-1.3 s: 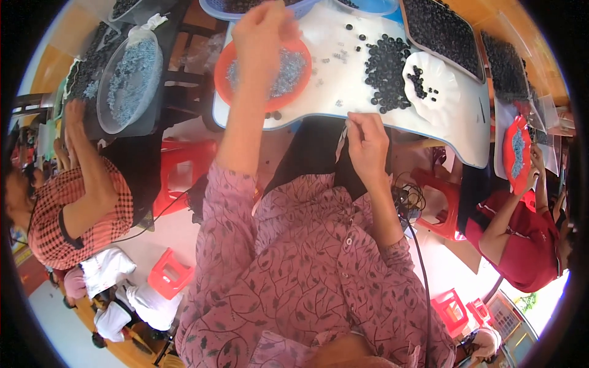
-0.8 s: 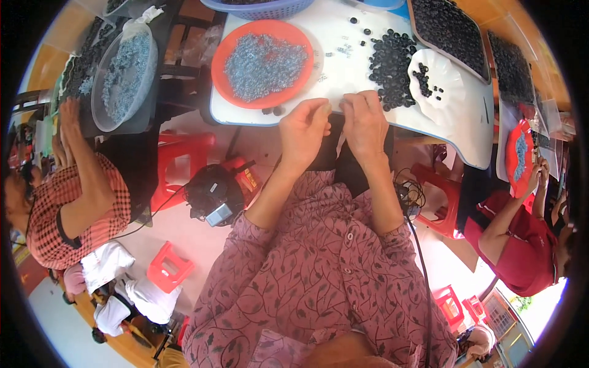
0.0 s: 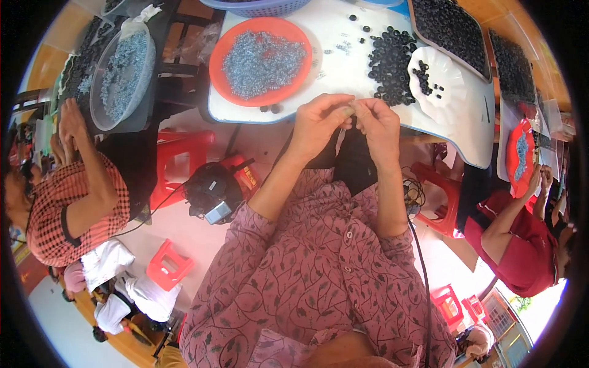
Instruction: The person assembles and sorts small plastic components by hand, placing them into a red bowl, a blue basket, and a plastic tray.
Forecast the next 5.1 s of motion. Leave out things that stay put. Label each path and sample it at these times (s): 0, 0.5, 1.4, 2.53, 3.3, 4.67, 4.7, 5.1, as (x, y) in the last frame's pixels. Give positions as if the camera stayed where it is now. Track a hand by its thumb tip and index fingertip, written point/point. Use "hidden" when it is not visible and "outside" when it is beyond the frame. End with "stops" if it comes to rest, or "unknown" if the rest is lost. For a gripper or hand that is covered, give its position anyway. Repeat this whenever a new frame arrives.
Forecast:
small translucent blue plastic piece: (352, 109) (354, 108) (352, 111) (372, 118) (380, 119) (364, 123) stops
small round black plastic cap: (377, 96) (377, 96) (377, 96) (377, 96) (376, 98) (356, 116) (356, 117) (360, 122)
left hand: (347, 109)/(351, 98) (348, 109)/(351, 103) (347, 108)/(348, 108) (358, 98)/(357, 94) (375, 107)/(374, 96) (346, 116)/(355, 106) (346, 116)/(355, 107) (353, 120)/(359, 112)
right hand: (356, 103)/(354, 104) (359, 109)/(352, 111) (353, 115)/(353, 115) (373, 121)/(377, 121) (382, 123)/(385, 121) (367, 128)/(369, 126) stops

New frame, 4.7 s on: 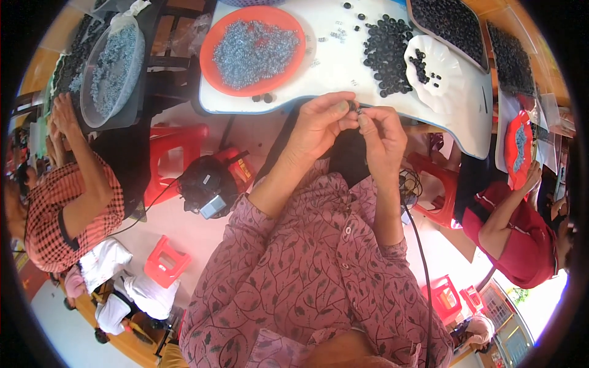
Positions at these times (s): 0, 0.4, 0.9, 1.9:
left hand: (342, 104)/(351, 95) (348, 109)/(355, 100) (349, 115)/(357, 107) (350, 111)/(359, 105)
right hand: (363, 116)/(365, 114) (362, 117)/(364, 114) (361, 119)/(364, 119) (375, 76)/(378, 71)

